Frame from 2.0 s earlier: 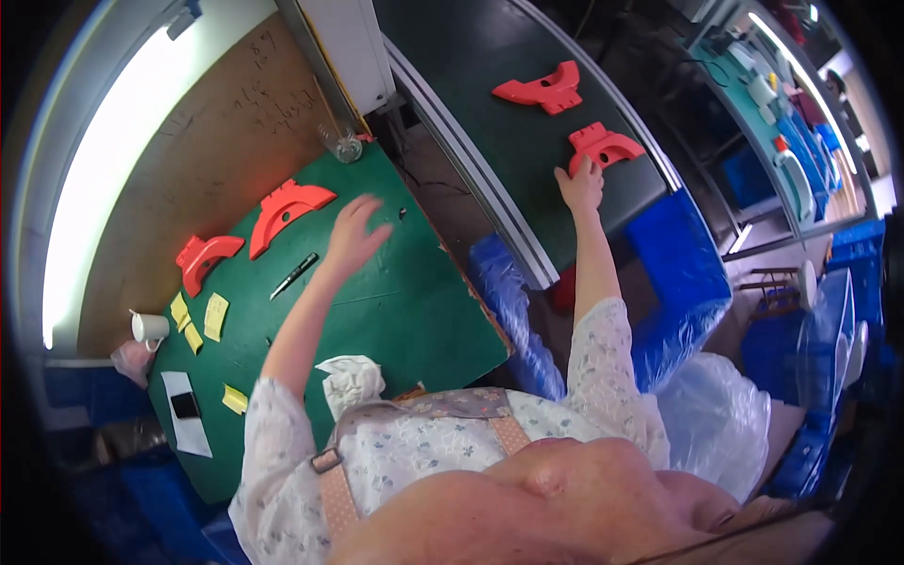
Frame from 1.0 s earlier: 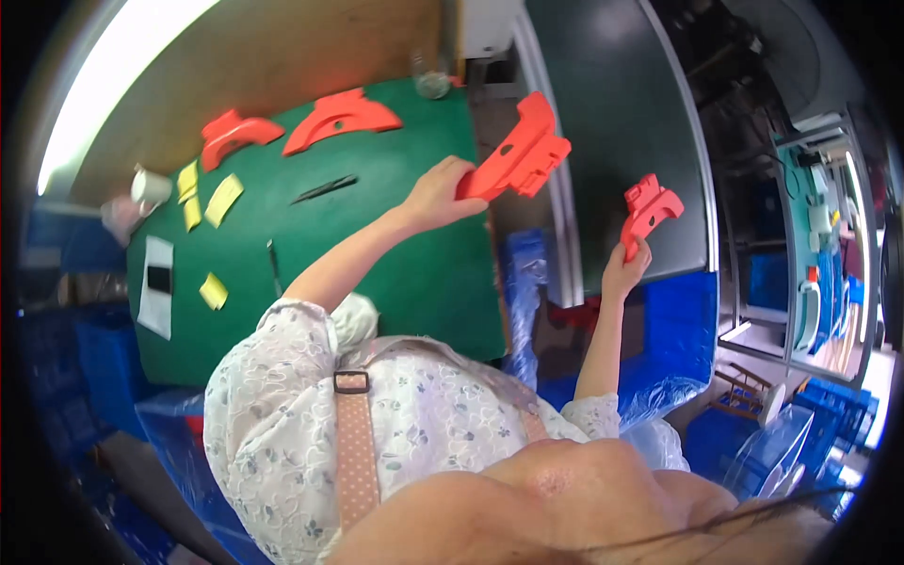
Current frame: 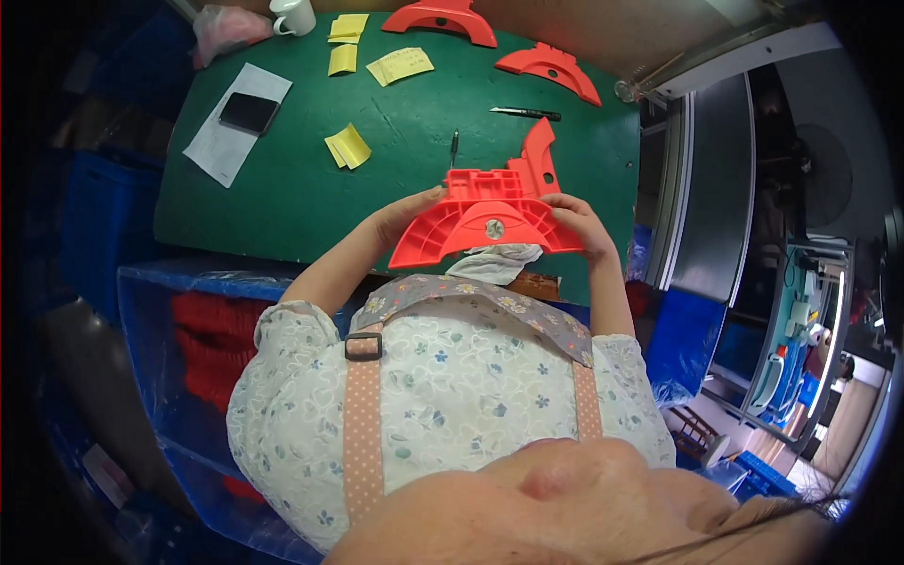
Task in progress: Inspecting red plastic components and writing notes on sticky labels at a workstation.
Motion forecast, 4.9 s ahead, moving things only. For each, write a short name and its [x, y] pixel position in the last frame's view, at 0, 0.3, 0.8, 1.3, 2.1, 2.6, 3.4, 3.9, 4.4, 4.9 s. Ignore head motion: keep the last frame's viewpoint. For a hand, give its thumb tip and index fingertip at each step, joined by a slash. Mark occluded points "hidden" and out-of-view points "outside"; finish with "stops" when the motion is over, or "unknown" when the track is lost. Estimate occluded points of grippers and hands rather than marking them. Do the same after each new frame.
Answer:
red arched plastic part: [487, 219] [461, 202] [457, 167] [467, 170] [473, 202] [484, 152] [503, 128] [505, 138] [496, 166] [503, 163]
black trimming knife: [527, 113] [517, 113] [559, 91] [484, 169] [489, 176] [560, 119] [517, 131] [523, 128] [542, 147] [508, 164]
left hand: [447, 187]/[479, 198] [430, 210]/[446, 192] [434, 178]/[445, 163] [457, 180]/[467, 164] [466, 210]/[472, 192] [472, 169]/[470, 149] [503, 158]/[498, 140] [503, 169]/[496, 148] [494, 172]/[494, 157] [496, 173]/[501, 160]
right hand: [554, 209]/[541, 201] [528, 121]/[529, 113] [548, 111]/[547, 102] [495, 182]/[484, 157] [499, 183]/[494, 167] [543, 126]/[539, 123] [506, 129]/[509, 137] [504, 140]/[504, 151] [529, 147]/[532, 141] [518, 173]/[513, 158]

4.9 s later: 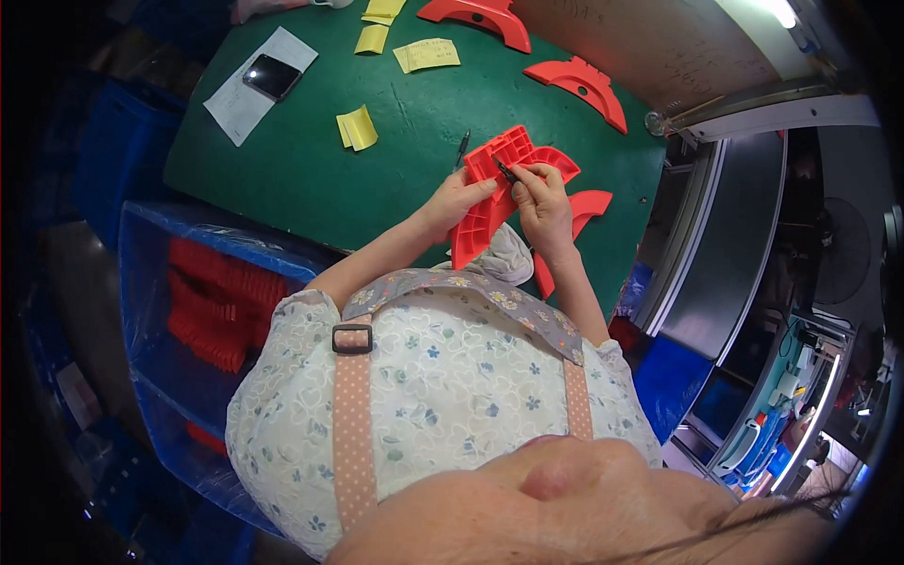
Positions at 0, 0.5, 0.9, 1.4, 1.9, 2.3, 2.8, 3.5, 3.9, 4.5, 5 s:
red arched plastic part: [501, 172] [485, 177] [478, 177] [487, 173] [498, 139] [529, 113] [527, 106] [557, 104] [565, 102] [570, 102] [535, 104]
red arched plastic part: [583, 82] [583, 82] [583, 82] [583, 82] [583, 82] [577, 86] [593, 78] [592, 67] [591, 62] [591, 68] [600, 59]
black trimming knife: [508, 174] [493, 176] [488, 178] [519, 159] [538, 152] [581, 125] [619, 103] [618, 95] [624, 90] [635, 100] [567, 110]
left hand: [493, 181]/[503, 169] [483, 186]/[488, 170] [479, 189]/[483, 177] [491, 195]/[490, 172] [499, 174]/[489, 137] [542, 131]/[525, 103] [540, 120]/[523, 101] [570, 127]/[547, 95] [579, 129]/[555, 95] [580, 133]/[561, 100] [529, 104]/[533, 96]
right hand: [517, 186]/[516, 169] [501, 187]/[501, 172] [494, 188]/[493, 174] [502, 170]/[497, 172] [537, 153]/[541, 152] [603, 109]/[614, 108] [613, 109]/[632, 97] [610, 97]/[630, 85] [614, 93]/[626, 85] [623, 97]/[635, 90] [562, 116]/[555, 106]

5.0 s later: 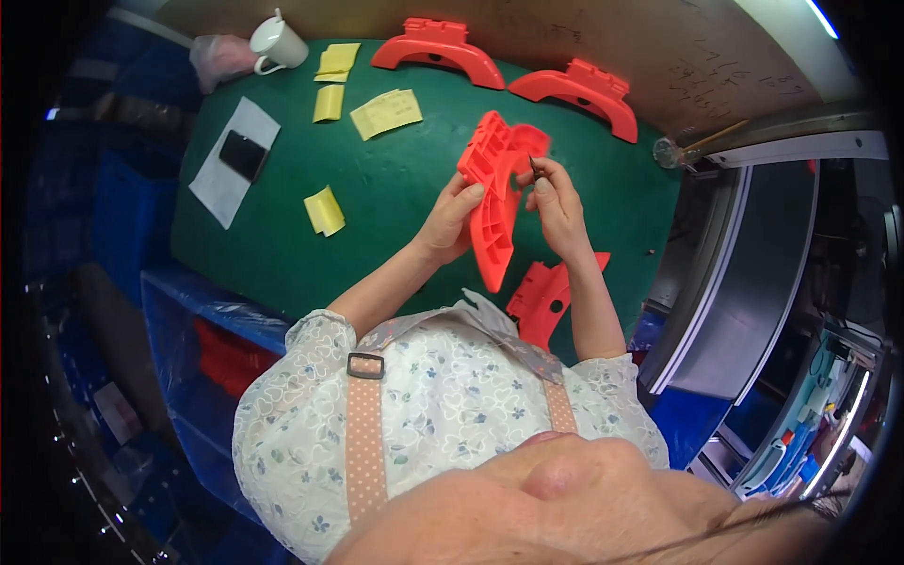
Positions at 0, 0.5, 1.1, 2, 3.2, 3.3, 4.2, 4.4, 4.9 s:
red arched plastic part: [494, 177] [481, 247] [488, 277] [568, 102] [559, 91] stops
red arched plastic part: [436, 47] [436, 47] [436, 47] [436, 47] [426, 44] [430, 41] [411, 90] [411, 90] [414, 81]
black trimming knife: [538, 172] [506, 218] [560, 250] [619, 285] [624, 290] [625, 290] [629, 287] [625, 240] [551, 149]
yellow sticky notes with writing: [386, 113] [386, 113] [386, 113] [386, 113] [386, 113] [386, 113] [370, 132] [355, 138] [266, 157]
left hand: [482, 184]/[494, 161] [470, 243]/[498, 214] [493, 283]/[498, 221] [604, 130]/[585, 112] [466, 59]/[450, 46] [463, 47]/[448, 40] [371, 120]/[373, 109] [362, 125]/[367, 117] [327, 173]/[329, 143]
right hand: [531, 184]/[525, 167] [517, 237]/[516, 212] [530, 243]/[527, 229] [618, 268]/[612, 270] [628, 266]/[622, 269] [629, 268]/[623, 271] [633, 260]/[627, 264] [611, 222]/[611, 218] [430, 124]/[430, 82]

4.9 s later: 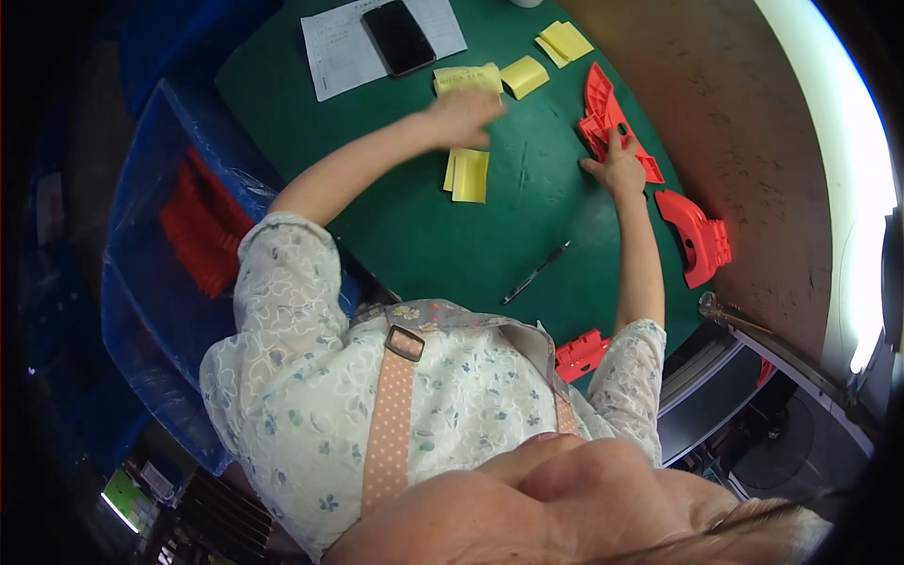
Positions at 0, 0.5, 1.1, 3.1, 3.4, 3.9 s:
red arched plastic part: [610, 124] [632, 119] [640, 129] [638, 107] stops
black trimming knife: [659, 260] [654, 154] [667, 148] [671, 128] stops
curled yellow sticky notes: [468, 174] [517, 143] [523, 90] [521, 30] stops
left hand: [476, 130]/[501, 106] [508, 129]/[507, 126] [514, 74]/[528, 69] outside outside outside
right hand: [587, 162]/[613, 131] [644, 156]/[653, 147] [659, 143]/[664, 144] [663, 129]/[673, 122] stops

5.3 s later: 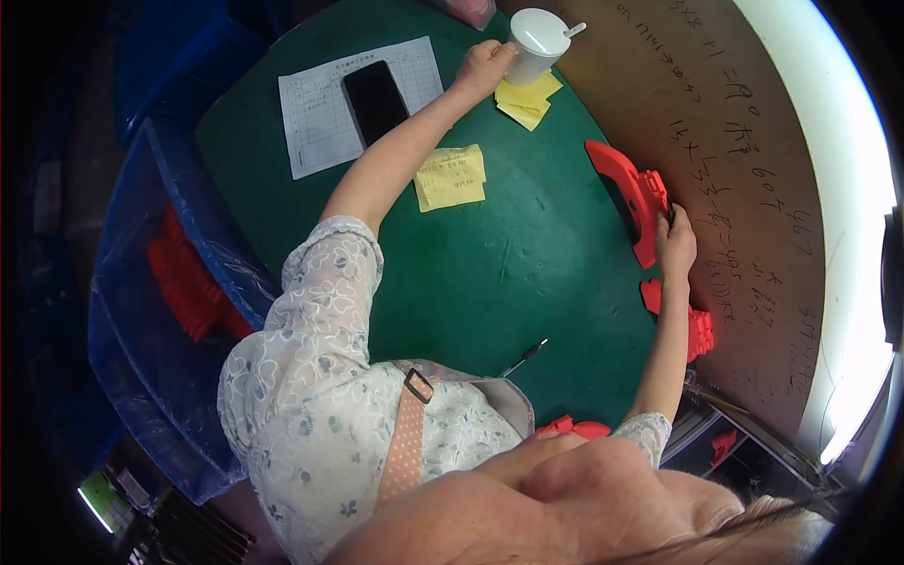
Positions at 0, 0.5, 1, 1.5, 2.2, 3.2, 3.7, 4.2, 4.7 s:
black trimming knife: [670, 216] [670, 215] [669, 216] [667, 216] [668, 221] [665, 217] [666, 234] [601, 444] [531, 441]
white lidded mug: [535, 45] [534, 95] [526, 70] [514, 16] [519, 27] [523, 35] stops
yellow sticky note stack: [527, 99] [527, 99] [527, 99] [527, 99] [527, 99] [514, 71] stops
left hand: [513, 49]/[504, 64] [504, 96]/[496, 118] [501, 75]/[491, 94] outside/[489, 9] [499, 31]/[491, 41] [540, 131]/[535, 96] [593, 173]/[605, 139] [595, 176]/[608, 128] [534, 346]/[556, 328]
right hand: [662, 213]/[672, 204] [662, 212]/[672, 204] [660, 213]/[671, 204] [658, 213]/[668, 203] [659, 215]/[668, 204] [652, 211]/[674, 209] [655, 229]/[673, 228] [596, 434]/[600, 433] [522, 441]/[544, 442]

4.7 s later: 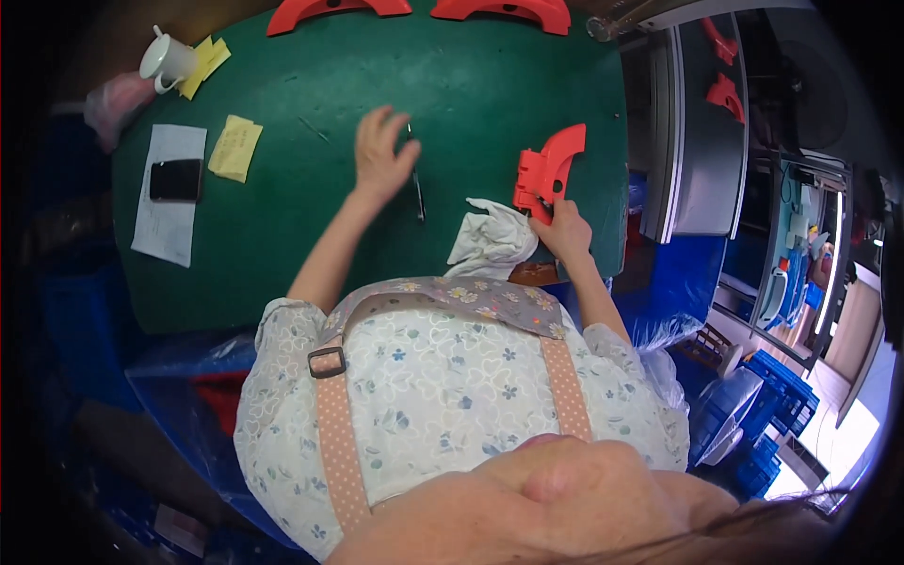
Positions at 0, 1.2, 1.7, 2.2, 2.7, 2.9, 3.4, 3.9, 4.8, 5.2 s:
red arched plastic part: [545, 172] [534, 191] [468, 220] [523, 302] [579, 322] [577, 324] [569, 317] [540, 289] [321, 5] outside
black trimming knife: [544, 212] [566, 206] [499, 187] [601, 188] [598, 212] [595, 238] [588, 249] [604, 196] [546, 158] [545, 162]
black ballpoint pen: [417, 181] [177, 156] [188, 158] [188, 158] [188, 158] [188, 158] [188, 158] hidden hidden hidden
left hand: [412, 146]/[402, 116] [220, 128]/[202, 137] [485, 221]/[483, 174] [463, 256]/[483, 219] [495, 278]/[517, 247] [484, 275]/[513, 248] [482, 274]/[503, 244] [472, 273]/[474, 238] [303, 45]/[287, 19] [299, 32]/[281, 7]
right hand: [534, 219]/[556, 201] [547, 214]/[557, 198] [480, 195]/[479, 184] [582, 177]/[574, 168] [612, 179]/[582, 165] [603, 215]/[574, 191] [583, 232]/[562, 202] [582, 203]/[577, 178] [534, 136]/[532, 141] [533, 138]/[532, 144]

